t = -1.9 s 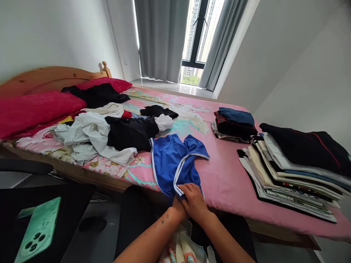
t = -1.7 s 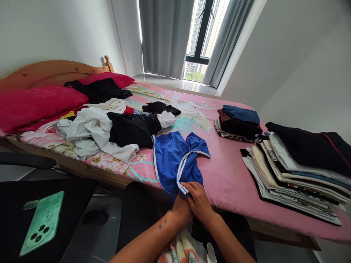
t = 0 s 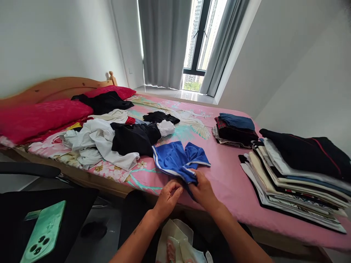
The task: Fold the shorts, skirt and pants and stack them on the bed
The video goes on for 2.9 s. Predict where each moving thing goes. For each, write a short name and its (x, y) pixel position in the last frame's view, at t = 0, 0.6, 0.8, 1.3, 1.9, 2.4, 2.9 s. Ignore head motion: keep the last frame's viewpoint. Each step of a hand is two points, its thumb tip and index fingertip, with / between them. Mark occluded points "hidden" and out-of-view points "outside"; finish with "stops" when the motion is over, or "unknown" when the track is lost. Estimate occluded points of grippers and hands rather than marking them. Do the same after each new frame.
blue shorts with white stripes: (181, 162) (227, 175) (227, 185) (212, 201) (226, 217) (218, 218) (228, 224)
left hand: (181, 187)/(183, 191) (201, 202)/(197, 187) (222, 214)/(227, 178) (208, 195)/(204, 175) (201, 215)/(199, 172) (188, 196)/(189, 207) (201, 223)/(209, 214)
right hand: (191, 181)/(187, 169) (250, 151)/(243, 149) (235, 167)/(227, 159) (231, 189)/(236, 174) (250, 209)/(258, 208) (245, 210)/(249, 210) (249, 207)/(249, 208)

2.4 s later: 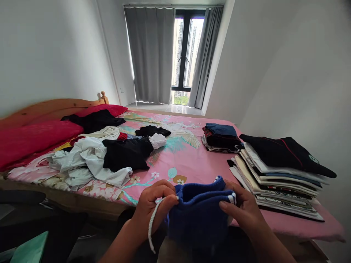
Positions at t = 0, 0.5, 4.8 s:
blue shorts with white stripes: (200, 212) (210, 218) (219, 188)
left hand: (174, 195)/(175, 205) (185, 216)/(194, 211) (164, 190)/(166, 193)
right hand: (221, 203)/(226, 203) (227, 201)/(228, 203) (264, 151)/(258, 145)

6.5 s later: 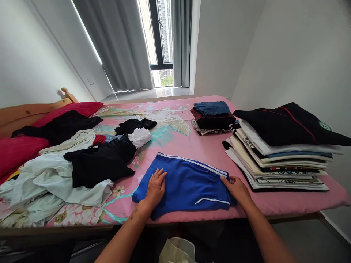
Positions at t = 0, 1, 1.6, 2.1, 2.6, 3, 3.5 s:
blue shorts with white stripes: (184, 185) (192, 190) (193, 191) (192, 190) (163, 190) (160, 190) (167, 188)
left hand: (163, 180)/(168, 173) (190, 175)/(184, 163) (177, 168)/(177, 161) (202, 178)/(196, 165) (168, 187)/(179, 179) (161, 208)/(168, 211) (175, 178)/(176, 168)
right hand: (221, 176)/(229, 177) (229, 184)/(227, 183) (230, 185)/(228, 183) (228, 182)/(226, 178) (171, 167)/(177, 163) (173, 172)/(175, 169) (179, 230)/(173, 207)

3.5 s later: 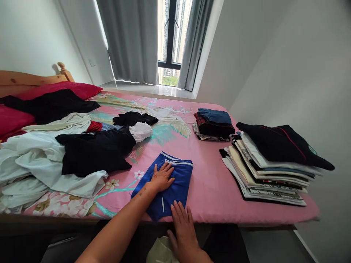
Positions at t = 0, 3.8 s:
blue shorts with white stripes: (166, 187) (185, 205)
left hand: (175, 178)/(176, 168) (169, 187)/(170, 185)
right hand: (173, 231)/(170, 206) (213, 205)/(196, 205)

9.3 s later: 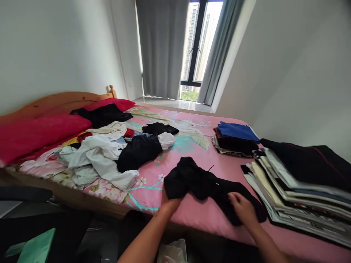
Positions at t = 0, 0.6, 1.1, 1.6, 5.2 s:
black drawstring shorts: (208, 186) (215, 193) (225, 220) (232, 245) (214, 226)
right hand: (231, 193)/(230, 194) (213, 196)/(214, 200) (249, 234)/(250, 238) (281, 247)/(260, 224) (313, 213)/(297, 208)

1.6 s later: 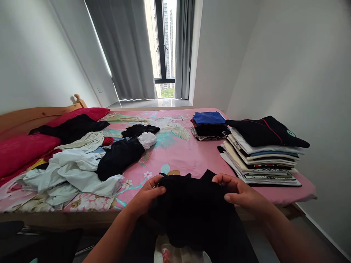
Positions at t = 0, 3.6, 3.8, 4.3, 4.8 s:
black drawstring shorts: (195, 208) (190, 202) (195, 216) (185, 216) (175, 216)
left hand: (166, 192)/(168, 184) (147, 197)/(153, 200) (170, 205)/(175, 190) unknown
right hand: (224, 196)/(214, 187) (253, 168)/(247, 168) (216, 201)/(214, 195) unknown

